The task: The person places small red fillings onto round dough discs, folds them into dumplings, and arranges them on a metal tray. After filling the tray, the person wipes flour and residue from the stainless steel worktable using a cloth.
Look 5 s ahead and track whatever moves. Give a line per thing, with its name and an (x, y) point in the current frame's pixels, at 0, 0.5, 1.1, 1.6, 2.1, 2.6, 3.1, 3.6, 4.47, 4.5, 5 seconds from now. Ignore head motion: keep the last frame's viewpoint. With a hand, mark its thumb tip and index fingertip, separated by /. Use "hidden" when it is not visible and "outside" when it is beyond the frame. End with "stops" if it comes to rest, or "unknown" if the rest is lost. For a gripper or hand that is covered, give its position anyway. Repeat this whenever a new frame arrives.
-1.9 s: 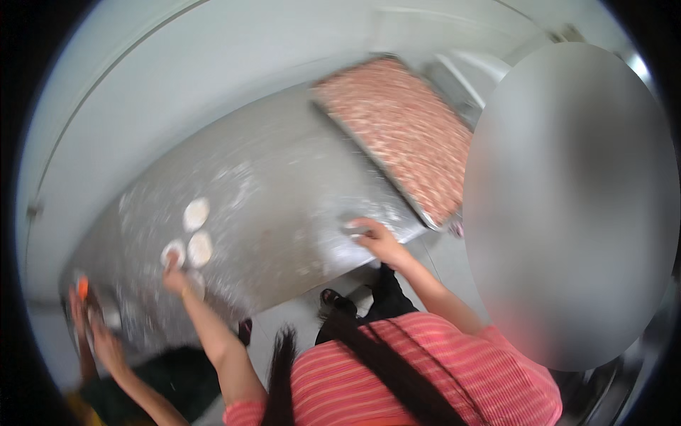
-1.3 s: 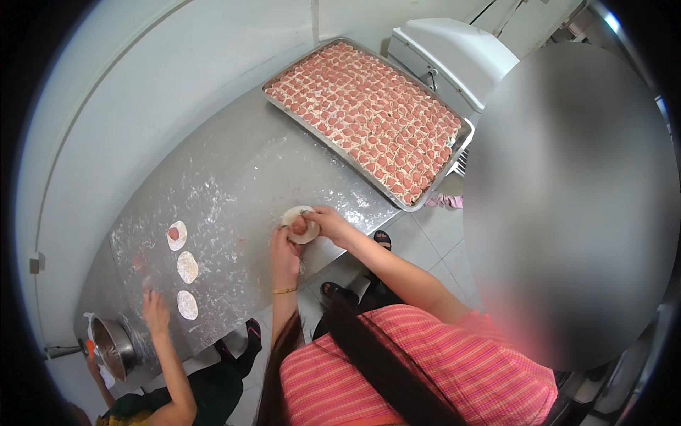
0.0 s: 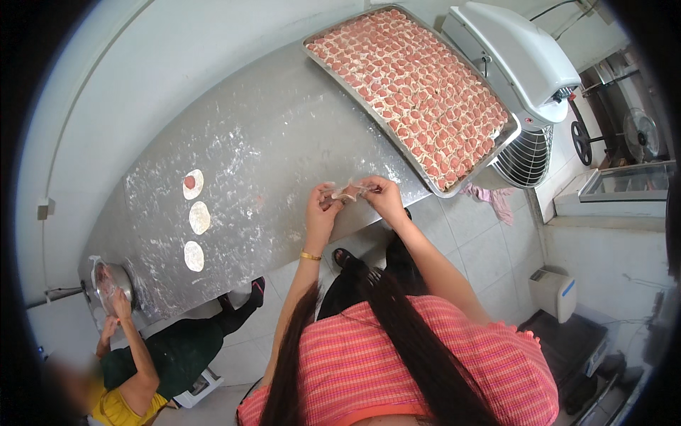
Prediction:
round dough wrapper with red filling: (347, 192) (351, 198) (360, 196) (359, 193) (401, 175) (496, 134) (490, 137) (480, 124) hidden hidden hidden
round dough wrapper with red filling: (193, 184) (193, 184) (193, 184) (193, 184) (193, 184) (188, 181) (260, 149) (357, 165) (344, 194) (343, 194) (355, 190)
left hand: (341, 200)/(338, 194) (354, 202)/(347, 195) (358, 202)/(353, 193) (359, 198)/(352, 189) (194, 201)/(192, 211) (177, 188)/(182, 179) (234, 169)/(242, 158) (334, 178)/(342, 166) (340, 202)/(338, 194) (340, 202)/(338, 195) (349, 198)/(343, 191)
right hand: (361, 197)/(359, 182) (367, 195)/(355, 182) (373, 195)/(361, 185) (373, 195)/(362, 183) (409, 185)/(406, 171) (501, 137)/(501, 134) (493, 144)/(490, 138) (473, 123)/(475, 118) (359, 194)/(353, 184) (359, 193)/(353, 183) (369, 192)/(361, 179)

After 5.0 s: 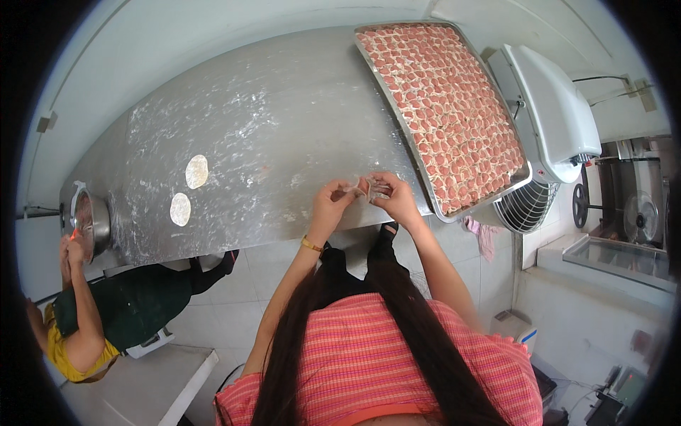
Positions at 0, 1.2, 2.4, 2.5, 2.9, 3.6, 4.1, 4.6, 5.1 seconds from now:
round dough wrapper with red filling: (364, 189) (364, 196) (510, 169) (511, 169) (510, 172) hidden hidden hidden hidden
round dough wrapper with red filling: (197, 171) (197, 171) (197, 171) (197, 171) (197, 171) (197, 171) (190, 177) (366, 167) (362, 185)
left hand: (353, 194)/(350, 186) (359, 203)/(355, 192) (331, 213)/(334, 204) (332, 214)/(335, 204) (333, 216)/(336, 206) (227, 199)/(225, 198) (181, 181)/(187, 174) (336, 170)/(345, 162) (340, 192)/(337, 181)
right hand: (374, 194)/(371, 180) (374, 200)/(365, 189) (506, 170)/(507, 164) (506, 170)/(507, 164) (506, 177)/(510, 170) (530, 169)/(532, 163) (435, 192)/(432, 176) (377, 164)/(368, 163) (367, 179)/(365, 177)

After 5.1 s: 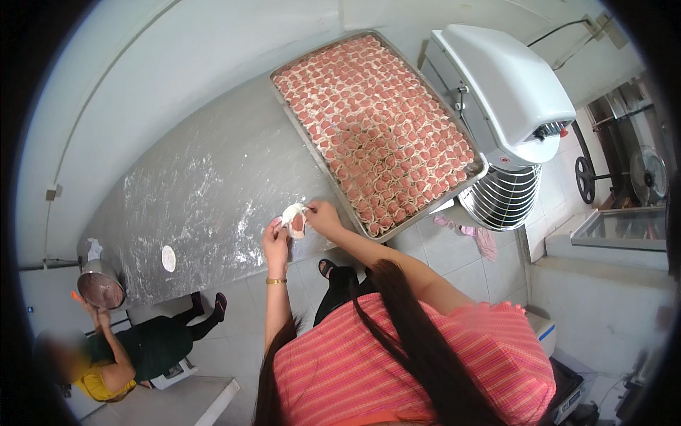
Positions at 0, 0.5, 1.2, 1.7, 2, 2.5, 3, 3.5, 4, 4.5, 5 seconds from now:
round dough wrapper with red filling: (296, 220) (292, 218) (298, 221) (298, 225) (299, 224) (299, 223) (292, 218) (367, 191) (469, 163) (472, 161) (467, 164)
left hand: (282, 229)/(280, 218) (291, 224)/(291, 217) (300, 227)/(295, 221) (308, 229)/(301, 217) (310, 230)/(305, 221) (308, 226)/(303, 218) (291, 216)/(295, 211) (343, 189)/(357, 187) (342, 202)/(346, 193) (343, 202)/(344, 192) (320, 204)/(323, 195)
right hand: (306, 212)/(306, 210) (307, 220)/(304, 209) (315, 219)/(306, 207) (317, 220)/(309, 214) (316, 221)/(309, 217) (320, 219)/(309, 214) (308, 219)/(300, 209) (377, 196)/(373, 182) (467, 168)/(466, 157) (473, 168)/(470, 160) (467, 171)/(469, 163)

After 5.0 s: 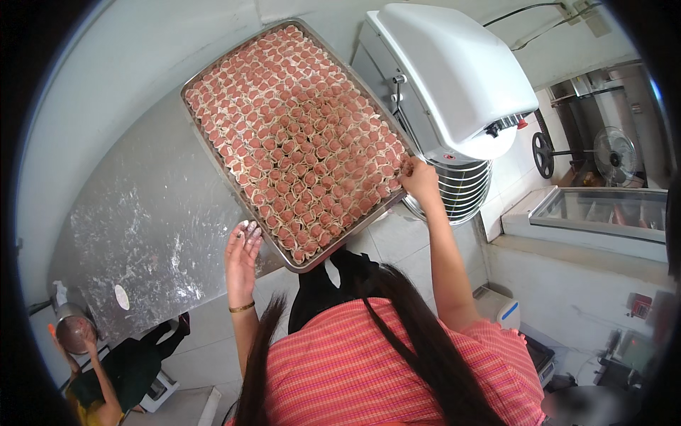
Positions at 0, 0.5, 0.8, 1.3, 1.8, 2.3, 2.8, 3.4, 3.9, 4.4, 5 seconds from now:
round dough wrapper with red filling: (121, 297) (121, 297) (121, 297) (121, 297) (121, 297) (121, 297) (123, 292) (128, 292) (151, 281) (146, 287) (143, 295)
left hand: (240, 236)/(244, 223) (224, 247)/(228, 234) (223, 248)/(226, 235) (227, 265)/(228, 252) (224, 288)/(225, 278) (154, 306)/(155, 303) (130, 291)/(129, 295) (126, 291)/(127, 281) (150, 284)/(146, 278) (149, 289)/(143, 288) (162, 306)/(156, 305)
right hand: (405, 174)/(407, 164) (408, 179)/(411, 173) (412, 179)/(414, 170) (409, 168)/(408, 171) (416, 157)/(420, 161) (404, 168)/(410, 159) (281, 268)/(279, 255) (307, 293)/(304, 283) (414, 164)/(414, 158) (416, 135)/(418, 143) (306, 178)/(300, 163)

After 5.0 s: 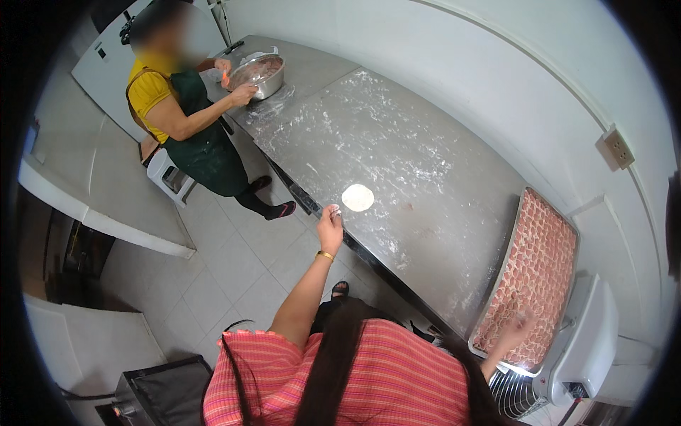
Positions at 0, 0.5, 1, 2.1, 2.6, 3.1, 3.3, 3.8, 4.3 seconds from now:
left hand: (337, 216)/(334, 206) (337, 219)/(337, 210) (337, 219)/(338, 212) (334, 220)/(334, 211) (313, 207)/(316, 199) (312, 223)/(314, 212) (312, 228)/(315, 216) (310, 237)/(313, 229) (332, 207)/(329, 201)
right hand: (518, 319)/(525, 311) (436, 280)/(446, 269) (436, 280)/(446, 269) (434, 282)/(444, 269) (525, 350)/(528, 345) (523, 364)/(517, 365) (523, 363)/(518, 365) (522, 361)/(519, 365) (440, 251)/(440, 241)

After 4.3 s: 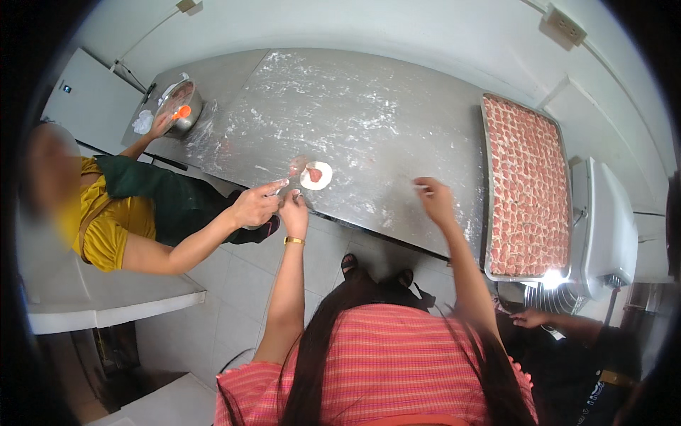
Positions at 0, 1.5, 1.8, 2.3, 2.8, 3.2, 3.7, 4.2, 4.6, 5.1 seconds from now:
round dough wrapper with red filling: (316, 176) (330, 183) (344, 191) (344, 199) (346, 199) (347, 197) (346, 194) (450, 223) (517, 245) (570, 265)
left hand: (301, 196)/(296, 191) (325, 188)/(323, 182) (339, 198)/(336, 193) (344, 206)/(343, 189) (347, 206)/(347, 196) (351, 203)/(350, 195) (345, 188)/(356, 190) (447, 196)/(462, 199) (521, 232)/(529, 238) (536, 224)/(541, 230)
right hand: (424, 192)/(420, 181) (345, 191)/(347, 181) (355, 198)/(356, 186) (359, 201)/(353, 193) (360, 206)/(355, 196) (363, 202)/(355, 193) (351, 199)/(351, 186) (447, 210)/(453, 199) (524, 246)/(528, 234) (563, 271)/(566, 264)

